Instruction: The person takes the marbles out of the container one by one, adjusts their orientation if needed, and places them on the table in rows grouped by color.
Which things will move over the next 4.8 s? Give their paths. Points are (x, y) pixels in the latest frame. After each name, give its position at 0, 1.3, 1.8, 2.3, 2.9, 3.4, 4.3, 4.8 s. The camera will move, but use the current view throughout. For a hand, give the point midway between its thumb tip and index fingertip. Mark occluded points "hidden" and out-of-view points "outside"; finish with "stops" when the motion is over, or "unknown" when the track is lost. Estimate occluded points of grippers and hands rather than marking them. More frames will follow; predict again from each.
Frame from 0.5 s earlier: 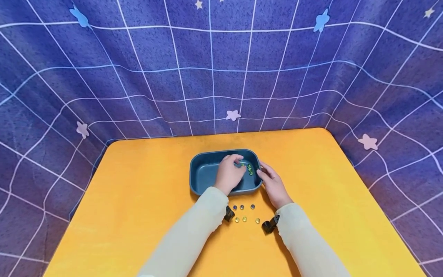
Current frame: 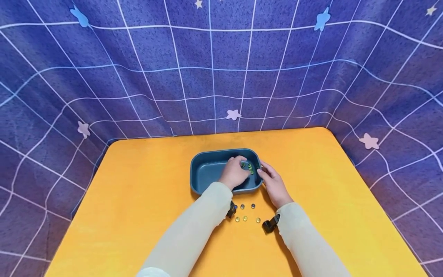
yellow glass marble: hidden (246, 166) (248, 169) (249, 168) (247, 170) (245, 171) (225, 196) (226, 209)
left hand: (244, 165) (245, 167) (247, 169) (245, 170) (245, 166) (243, 170) (223, 197) (223, 209)

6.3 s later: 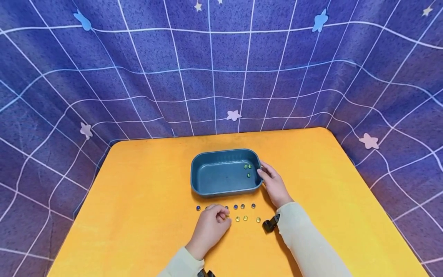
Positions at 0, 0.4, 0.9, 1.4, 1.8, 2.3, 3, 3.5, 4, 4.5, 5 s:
yellow glass marble: (248, 175) (248, 175) (248, 175) (248, 175) hidden hidden hidden (255, 172) (253, 173) (238, 190) (209, 199)
left hand: (226, 217) (232, 202) (244, 178) (250, 175) (251, 177) (253, 183) (252, 184) (252, 173) (248, 174) (235, 189) (206, 201)

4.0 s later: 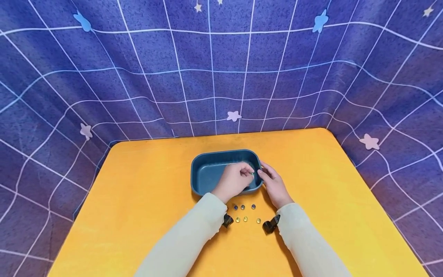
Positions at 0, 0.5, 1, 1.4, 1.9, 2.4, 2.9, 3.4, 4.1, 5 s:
yellow glass marble: (253, 174) (237, 191) (209, 201) (201, 214) (211, 216) (213, 220) (213, 219) (214, 220) stops
left hand: (248, 174) (235, 190) (206, 202) (198, 215) (208, 216) (210, 219) (210, 219) (210, 220) (212, 220) (214, 219)

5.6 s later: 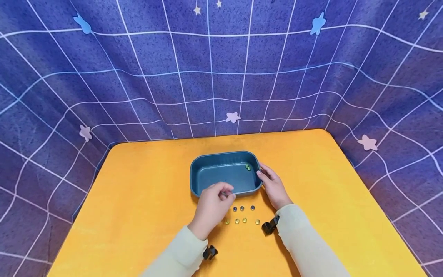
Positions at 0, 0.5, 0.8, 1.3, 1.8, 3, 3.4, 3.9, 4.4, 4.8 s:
yellow glass marble: (248, 168) (248, 168) hidden hidden hidden hidden hidden (248, 169) (244, 181) (227, 199)
left hand: (230, 193) (244, 177) (246, 171) (249, 168) (248, 169) (247, 173) (248, 170) (245, 169) (241, 180) (223, 199)

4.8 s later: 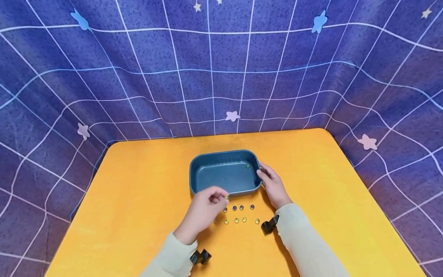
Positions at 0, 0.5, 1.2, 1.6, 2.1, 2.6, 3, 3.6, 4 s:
yellow glass marble: (227, 199) (200, 211) (205, 217) (206, 218) (206, 219) (206, 220) hidden hidden hidden
left hand: (223, 198) (196, 212) (202, 218) (202, 218) (203, 218) (203, 217) (210, 207) (236, 179) (244, 170)

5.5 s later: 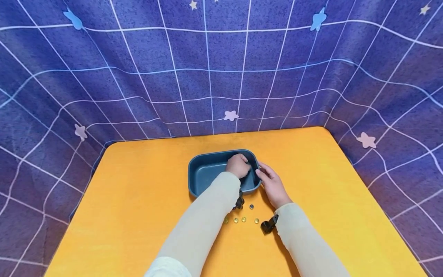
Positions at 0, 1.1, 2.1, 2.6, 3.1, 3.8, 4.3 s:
yellow glass marble: hidden (245, 167) (235, 182) (214, 195) (199, 210) (196, 218) (196, 220)
left hand: (244, 165) (241, 167) (231, 181) (211, 196) (196, 209) (192, 217) (192, 218)

